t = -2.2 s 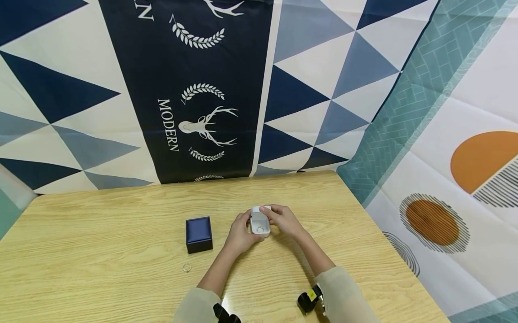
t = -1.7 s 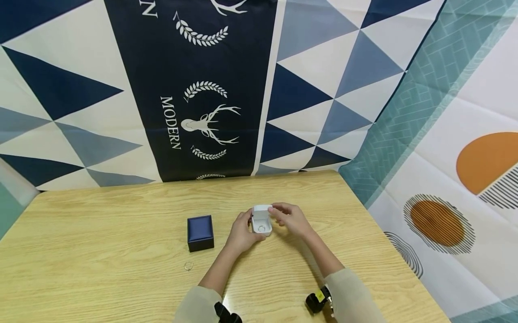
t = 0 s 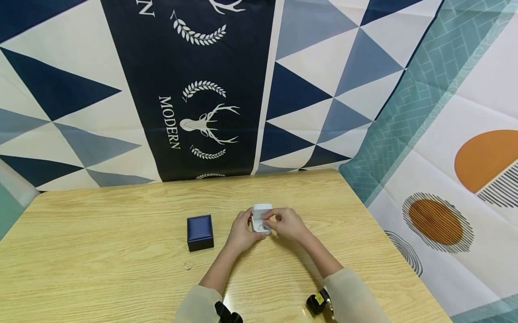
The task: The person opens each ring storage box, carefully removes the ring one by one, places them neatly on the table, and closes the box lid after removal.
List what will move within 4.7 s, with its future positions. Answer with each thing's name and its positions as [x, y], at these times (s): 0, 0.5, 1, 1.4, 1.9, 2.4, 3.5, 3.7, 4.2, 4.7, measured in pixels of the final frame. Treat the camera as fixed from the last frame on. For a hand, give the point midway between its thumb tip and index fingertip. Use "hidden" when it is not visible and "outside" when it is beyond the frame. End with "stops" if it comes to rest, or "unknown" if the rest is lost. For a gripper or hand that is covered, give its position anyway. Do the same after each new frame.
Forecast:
silver ring: [261, 227] [262, 227] [262, 227] [262, 227] [262, 225] [263, 227] [259, 236] [258, 239] [257, 248] [257, 252]
right hand: [272, 223] [270, 225] [270, 226] [270, 226] [271, 224] [271, 224] [267, 234] [266, 237] [265, 245] [264, 250]

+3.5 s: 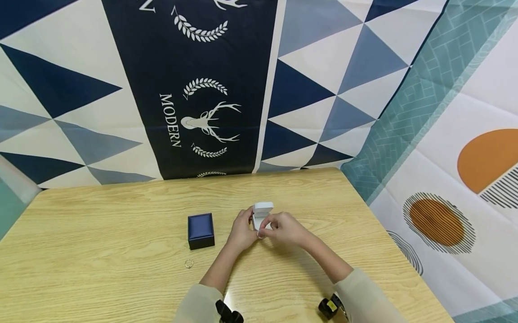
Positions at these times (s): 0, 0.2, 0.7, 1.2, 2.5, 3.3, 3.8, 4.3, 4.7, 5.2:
silver ring: [260, 235] [259, 238] [258, 247] [258, 251] stops
right hand: [268, 233] [267, 236] [265, 244] [264, 249] [264, 250] [264, 251] [263, 252] [263, 252] [265, 247] [274, 231]

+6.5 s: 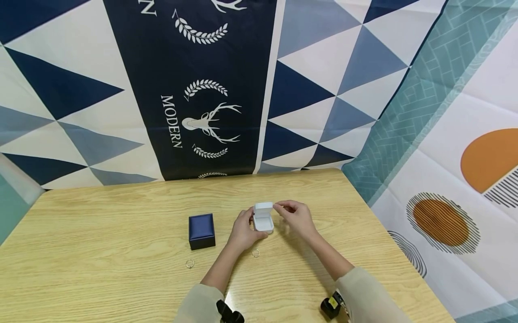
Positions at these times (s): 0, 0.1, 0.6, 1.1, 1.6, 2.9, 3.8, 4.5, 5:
right hand: [283, 206] [282, 205] [279, 202] [277, 202] [274, 203] [274, 208] [274, 212] stops

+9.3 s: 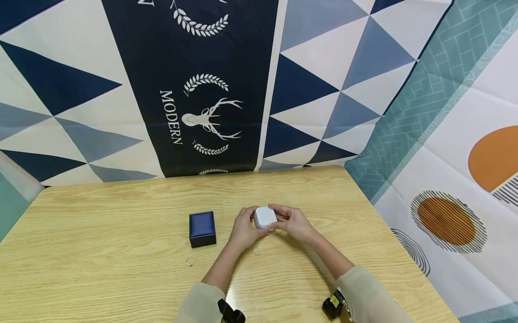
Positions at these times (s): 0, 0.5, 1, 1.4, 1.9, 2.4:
right hand: [276, 215] [276, 215] [277, 215] [278, 215] [277, 214] [284, 206]

